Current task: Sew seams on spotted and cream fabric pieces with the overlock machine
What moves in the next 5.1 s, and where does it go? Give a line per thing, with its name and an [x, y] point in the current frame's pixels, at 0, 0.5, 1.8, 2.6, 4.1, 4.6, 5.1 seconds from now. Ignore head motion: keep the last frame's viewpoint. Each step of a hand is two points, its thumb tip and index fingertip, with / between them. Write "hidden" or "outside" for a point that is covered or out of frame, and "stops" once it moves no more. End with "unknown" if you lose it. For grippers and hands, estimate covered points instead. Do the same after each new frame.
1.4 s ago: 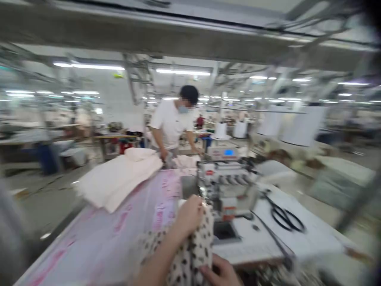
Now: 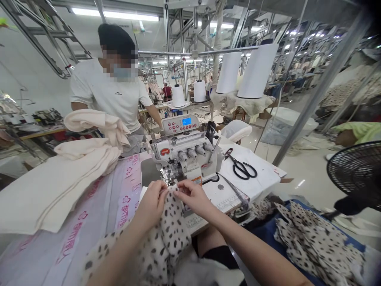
spotted fabric piece with cream lining: [164, 238] [164, 235] [163, 234] [166, 231] [161, 204] [163, 206] [162, 219]
left hand: [167, 190]/[168, 192] [165, 190]/[167, 190] [161, 181]/[162, 179] [163, 187]/[161, 193] [155, 184]/[158, 184] stops
right hand: [176, 193]/[176, 190] [173, 190]/[179, 191] [180, 181]/[179, 183] [186, 238]/[193, 241] unknown

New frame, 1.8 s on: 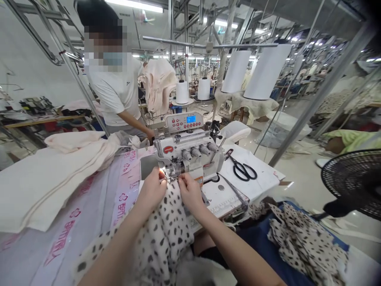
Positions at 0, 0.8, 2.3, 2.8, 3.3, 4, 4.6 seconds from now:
spotted fabric piece with cream lining: [164, 234] [167, 232] [162, 203] [163, 205] [162, 218] [168, 231] [164, 222]
left hand: [162, 179]/[163, 177] [164, 185]/[162, 192] [155, 182]/[159, 182] [155, 181]/[158, 182] [155, 180]/[158, 183] [162, 176]/[160, 180] [158, 169]/[160, 168]
right hand: [181, 179]/[180, 182] [189, 240]/[195, 242] unknown

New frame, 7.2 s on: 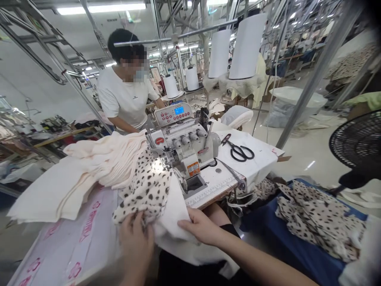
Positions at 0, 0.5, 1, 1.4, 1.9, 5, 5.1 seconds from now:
spotted fabric piece with cream lining: [152, 199] [151, 206] [157, 222] [159, 222] [162, 213] [157, 190] [162, 193]
left hand: [148, 222]/[141, 213] [137, 252]/[135, 250] [164, 271]/[167, 259] [168, 262]/[166, 262] [176, 267]/[178, 265] unknown
right hand: [179, 223]/[175, 218] [177, 259]/[173, 248] outside [181, 274]/outside [184, 267]/[192, 279] [185, 220]/[183, 227] [185, 219]/[182, 226]

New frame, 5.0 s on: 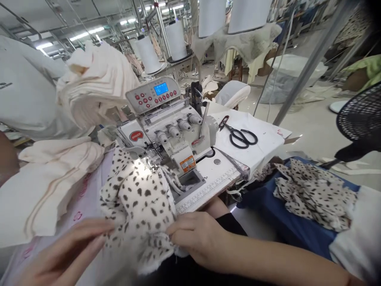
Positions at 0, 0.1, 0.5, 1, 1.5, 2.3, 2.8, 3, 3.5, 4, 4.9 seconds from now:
spotted fabric piece with cream lining: [140, 207] [147, 210] [147, 207] [143, 208] [145, 209] [139, 200] [144, 195] [144, 193] [143, 192] [138, 194] [139, 194]
right hand: [179, 243]/[178, 253] [179, 243]/[177, 253] [183, 228]/[175, 236] [179, 212]/[166, 218] [173, 200]/[162, 205] [163, 210]/[161, 206] [164, 208]/[163, 208] [164, 208]/[166, 213] [165, 212]/[167, 214] [167, 201]/[175, 206] [162, 219]/[160, 223]

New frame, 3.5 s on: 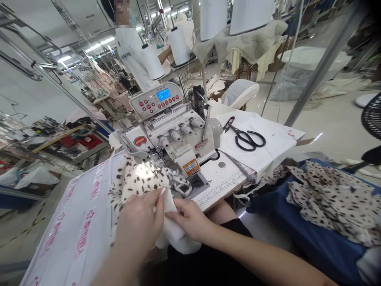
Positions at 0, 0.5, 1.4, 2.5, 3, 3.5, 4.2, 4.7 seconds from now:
spotted fabric piece with cream lining: [146, 195] [142, 197] [142, 197] hidden hidden [137, 188] [138, 198] [137, 198]
left hand: [160, 196]/[160, 194] [159, 191]/[162, 188] [153, 217]/[161, 205] unknown
right hand: [167, 215]/[170, 217] [169, 205]/[177, 210] [164, 222]/[162, 226] unknown

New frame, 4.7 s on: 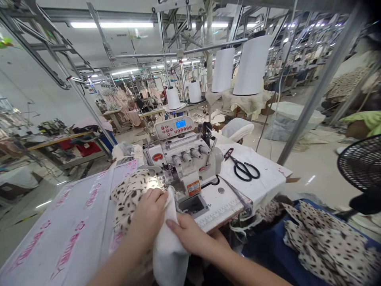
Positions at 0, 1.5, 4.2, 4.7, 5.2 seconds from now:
spotted fabric piece with cream lining: [146, 208] [149, 209] hidden [147, 231] [149, 252]
left hand: [162, 203]/[169, 194] [126, 225]/[134, 211] unknown

